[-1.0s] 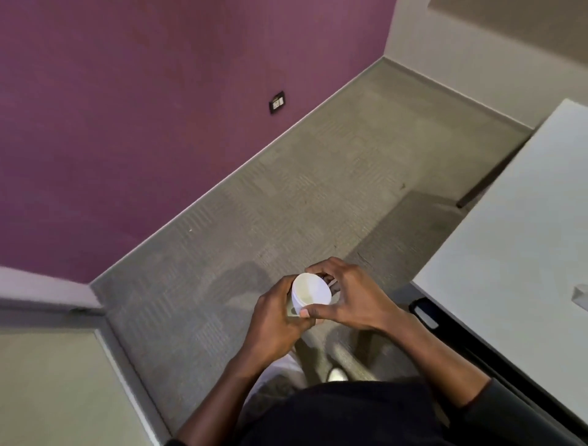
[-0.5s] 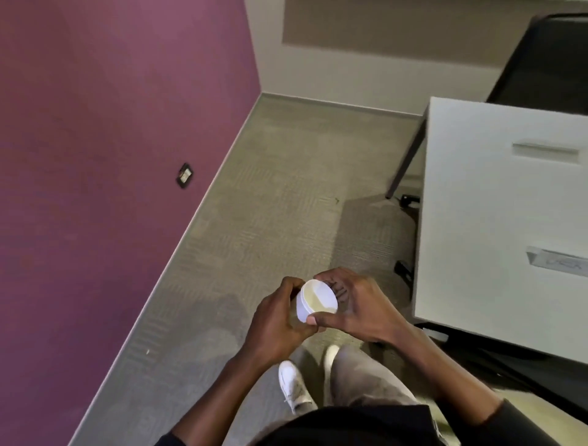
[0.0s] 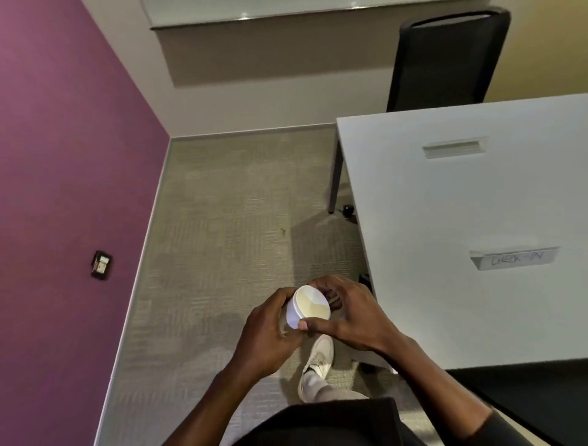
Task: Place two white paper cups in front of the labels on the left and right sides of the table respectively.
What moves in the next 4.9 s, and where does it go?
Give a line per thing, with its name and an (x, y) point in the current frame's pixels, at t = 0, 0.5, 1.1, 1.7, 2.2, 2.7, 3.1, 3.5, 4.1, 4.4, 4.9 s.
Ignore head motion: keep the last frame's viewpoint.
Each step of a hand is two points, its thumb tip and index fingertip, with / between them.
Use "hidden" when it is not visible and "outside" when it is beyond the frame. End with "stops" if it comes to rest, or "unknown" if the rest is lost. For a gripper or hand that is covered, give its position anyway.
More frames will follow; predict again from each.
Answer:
white paper cup: (311, 304) (366, 230) (439, 241) (460, 261) (460, 261) (463, 257) stops
white paper cup: (294, 315) (339, 229) (361, 194) (386, 202) (401, 205) (404, 205) (404, 179) (389, 149) (352, 106) (359, 102) (405, 126)
left hand: (311, 327)/(302, 293) (347, 246)/(352, 218) (355, 207)/(371, 190) (380, 217)/(395, 198) (397, 218)/(409, 199) (401, 218)/(412, 200) (401, 192)/(410, 173) (384, 162)/(391, 145) (346, 117)/(359, 106) (352, 112)/(367, 102) (355, 139)/(368, 112)
right hand: (300, 321)/(309, 289) (362, 220)/(377, 206) (424, 220)/(462, 228) (445, 245)/(482, 254) (447, 248)/(481, 254) (449, 243)/(493, 252) (426, 183)/(457, 186) (382, 143)/(406, 139) (341, 99)/(366, 101) (350, 96)/(374, 97) (390, 125)/(419, 126)

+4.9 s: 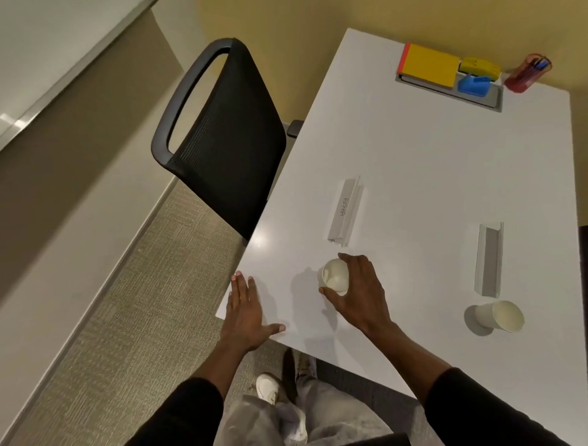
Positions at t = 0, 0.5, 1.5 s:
white paper cup: (334, 277) (335, 259) (336, 256)
right hand: (320, 292)/(342, 258) (321, 273)/(343, 245) (322, 278)/(357, 246)

